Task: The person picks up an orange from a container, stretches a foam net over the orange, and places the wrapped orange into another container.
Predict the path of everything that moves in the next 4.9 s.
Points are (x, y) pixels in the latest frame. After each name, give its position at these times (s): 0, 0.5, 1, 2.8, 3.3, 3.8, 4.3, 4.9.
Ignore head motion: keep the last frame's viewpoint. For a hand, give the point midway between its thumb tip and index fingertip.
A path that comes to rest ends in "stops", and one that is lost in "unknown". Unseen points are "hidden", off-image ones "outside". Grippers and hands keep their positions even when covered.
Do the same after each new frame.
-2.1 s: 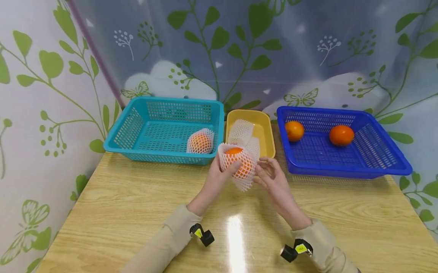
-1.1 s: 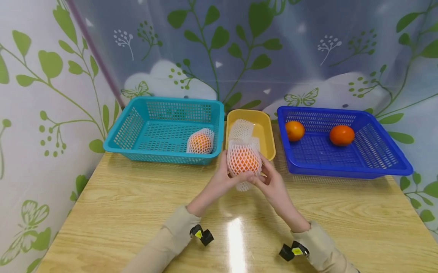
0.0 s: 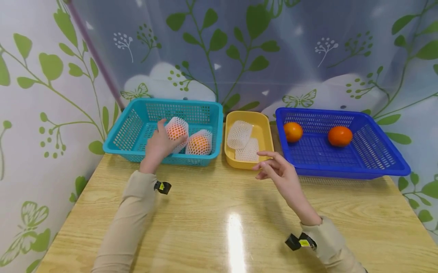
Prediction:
orange in white foam net: (177, 132) (173, 141) (173, 141) (170, 141) stops
orange: (340, 136) (340, 136) (340, 136) hidden (336, 108) (309, 111) (265, 140) (251, 147)
left hand: (177, 127) (171, 136) (172, 134) (172, 132) (178, 122) (211, 120) (249, 137) (251, 144)
right hand: (258, 157) (258, 158) (279, 145) unknown

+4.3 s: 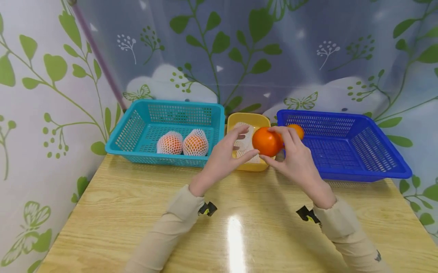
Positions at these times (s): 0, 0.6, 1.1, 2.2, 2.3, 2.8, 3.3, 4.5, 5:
orange: (267, 142) (253, 148) (245, 175) (242, 186) stops
white foam net: (242, 136) (242, 136) (242, 136) (242, 136) (242, 136) (242, 136) (241, 134) (246, 162) (242, 161)
left hand: (251, 139) (253, 145) (246, 173) (244, 183) (244, 183) (245, 184) (245, 184) (227, 155) (226, 150)
right hand: (265, 142) (257, 151) (249, 172) (249, 159) (249, 151) (242, 142) (251, 131) (261, 148) (261, 149)

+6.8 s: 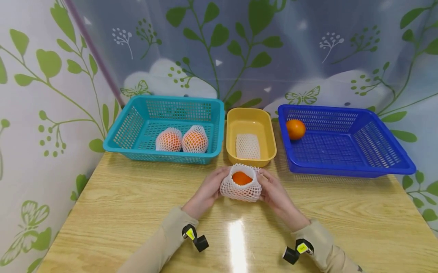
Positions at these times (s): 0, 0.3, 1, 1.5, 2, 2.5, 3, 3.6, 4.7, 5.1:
orange: (242, 184) (242, 184) (238, 178) (239, 179) (240, 176) (240, 173) (238, 170) (243, 164) (241, 163) (207, 138)
white foam net: (241, 187) (241, 188) (238, 182) (240, 180) (241, 178) (242, 176) (238, 175) (243, 167) (240, 167) (208, 140)
right hand: (253, 172) (253, 173) (247, 166) (247, 163) (252, 160) (254, 160) (251, 164) (247, 164) (250, 160) (251, 159)

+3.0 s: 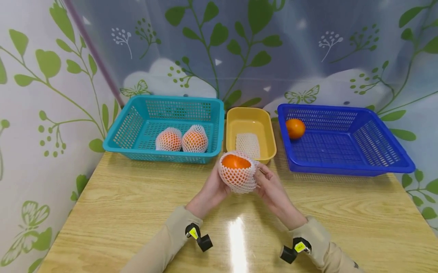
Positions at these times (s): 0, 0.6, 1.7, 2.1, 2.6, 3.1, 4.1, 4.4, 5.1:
orange: (237, 169) (243, 163) (240, 162) (206, 137) (143, 120) (149, 136) stops
white foam net: (238, 174) (243, 167) (240, 167) (208, 139) (144, 122) (149, 136) (147, 137) stops
left hand: (229, 154) (232, 154) (239, 155) (207, 132) (147, 117) (149, 131) stops
right hand: (251, 163) (246, 164) (250, 159) (251, 159) (253, 159) (254, 158) (308, 87) (293, 99) (287, 129)

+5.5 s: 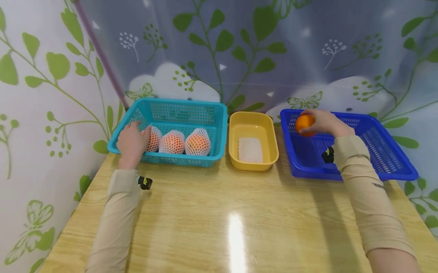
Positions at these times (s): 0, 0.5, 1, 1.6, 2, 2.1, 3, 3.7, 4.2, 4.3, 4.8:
orange: (306, 125) (296, 116) (268, 137) (254, 158) (252, 173) (251, 175) (245, 187) stops
left hand: (149, 124) (181, 118) (239, 135) (254, 150) (252, 168) (251, 171) (248, 184) stops
right hand: (296, 124) (286, 118) (264, 139) (250, 159) (251, 170) (250, 174) (248, 182) (256, 145) (254, 146) (255, 145) (255, 139)

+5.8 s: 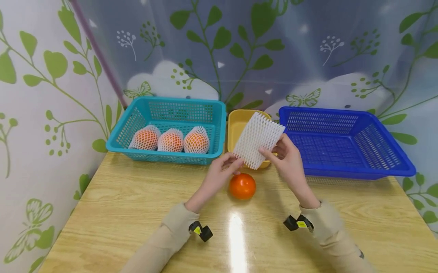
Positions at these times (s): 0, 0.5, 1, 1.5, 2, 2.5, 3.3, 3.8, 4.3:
white foam net: (258, 140) (252, 147) (251, 158) (246, 169) (245, 163) (242, 174) (240, 183) (240, 180) (244, 178)
left hand: (241, 159) (235, 152) (236, 152) (243, 159) (243, 159) (236, 163) (230, 168) (230, 168) (232, 159)
right hand: (261, 142) (255, 151) (250, 160) (247, 165) (250, 163) (254, 165) (254, 174) (250, 175) (250, 168)

